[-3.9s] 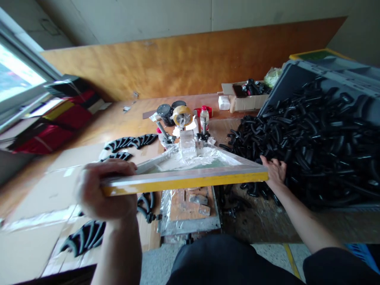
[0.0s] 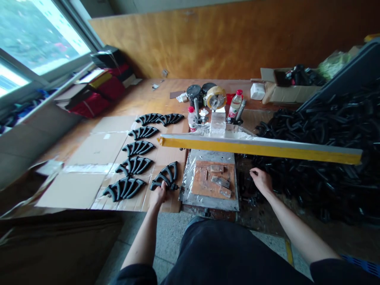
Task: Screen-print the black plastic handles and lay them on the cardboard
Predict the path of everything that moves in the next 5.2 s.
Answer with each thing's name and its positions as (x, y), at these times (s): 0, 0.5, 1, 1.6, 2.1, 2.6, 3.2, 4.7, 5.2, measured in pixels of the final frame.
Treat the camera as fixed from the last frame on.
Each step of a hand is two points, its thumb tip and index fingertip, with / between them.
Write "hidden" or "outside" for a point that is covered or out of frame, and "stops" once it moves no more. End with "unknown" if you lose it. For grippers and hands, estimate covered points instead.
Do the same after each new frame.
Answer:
aluminium screen-printing frame with yellow edge: (237, 140) (233, 139) (222, 178) (220, 177) (221, 177) (224, 164) (229, 141) (221, 178) (232, 163)
ink-covered squeegee: (218, 124) (218, 124) (218, 124) (212, 181) (216, 184) (216, 132) stops
black plastic handle: hidden (212, 172) hidden hidden hidden hidden (193, 186) (153, 193) (153, 193)
left hand: (164, 183)/(166, 195) (171, 136)/(184, 136) (187, 178)/(190, 173) (193, 182)/(193, 176) (193, 181)/(193, 177) unknown
right hand: (250, 173)/(250, 173) (216, 177)/(208, 173) (245, 160)/(244, 158) (217, 181)/(217, 185) (218, 183)/(215, 185) (254, 134)/(252, 133) (212, 181)/(213, 183) (249, 157)/(247, 156) unknown

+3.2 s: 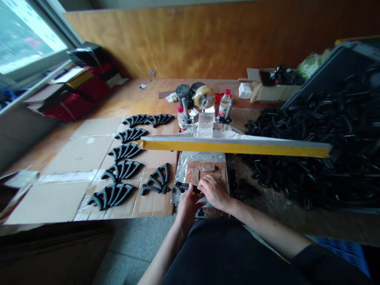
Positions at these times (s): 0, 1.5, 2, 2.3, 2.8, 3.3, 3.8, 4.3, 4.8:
aluminium screen-printing frame with yellow edge: (220, 140) (213, 177) (223, 161) (223, 156) (212, 176) (212, 174) (213, 176) (224, 146) (222, 134)
ink-covered squeegee: (205, 125) (205, 125) (205, 125) (205, 125) (202, 149) (206, 185) (208, 175) (204, 123) (204, 123)
black plastic handle: (186, 187) (142, 197) stops
black plastic handle: hidden hidden hidden (202, 181) hidden hidden hidden (205, 175) (192, 177)
left hand: (189, 184)/(198, 188) (181, 177)/(182, 171) (167, 153)/(178, 153) (166, 146)/(178, 146) (186, 178)/(181, 170) (186, 179)/(185, 172) (186, 178)/(184, 173) (166, 141)/(176, 139) (196, 181)/(204, 184)
right hand: (204, 180)/(205, 183) (240, 154)/(237, 154) unknown

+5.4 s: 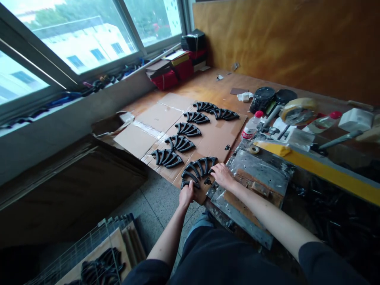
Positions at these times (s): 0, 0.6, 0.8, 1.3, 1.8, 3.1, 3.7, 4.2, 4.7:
fan-shaped bunch of black handles: (199, 169) (198, 164) (199, 163) (200, 159) (203, 154) (214, 124) (219, 121) (221, 125) (221, 125)
black plastic handle: (187, 184) (187, 180) (187, 179) (186, 174) (186, 174) (186, 174) (191, 180) (194, 184) (215, 162)
left hand: (192, 180)/(195, 193) (200, 174)/(195, 175) (199, 173)/(194, 176) (198, 168)/(194, 169) (200, 164)/(197, 163) (221, 134)/(218, 132) (223, 134)/(222, 127) (188, 191)/(195, 190) (208, 168)/(210, 164)
right hand: (212, 173)/(211, 170) (207, 171)/(204, 167) (204, 174)/(201, 169) (201, 168)/(200, 164) (206, 164)/(204, 157) (212, 168)/(210, 162) (211, 169)/(210, 165) (305, 219)/(301, 213) (306, 241)/(303, 233)

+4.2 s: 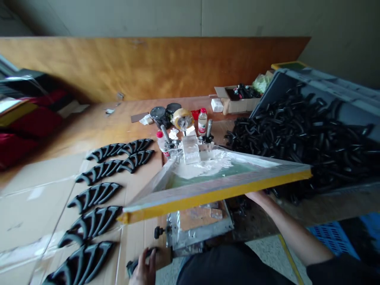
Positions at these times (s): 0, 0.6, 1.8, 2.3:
aluminium screen-printing frame with yellow edge: (205, 176) (205, 176) (212, 207) (208, 199)
ink-covered squeegee: (191, 149) (191, 149) (191, 149) (197, 185)
black plastic handle: (140, 260) (149, 209) (145, 216) (145, 216)
left hand: (144, 269)/(155, 254) (152, 216)/(152, 208) (169, 207)/(175, 199) (180, 208)/(177, 201)
right hand: (232, 184)/(229, 182) (244, 194)/(240, 190) unknown

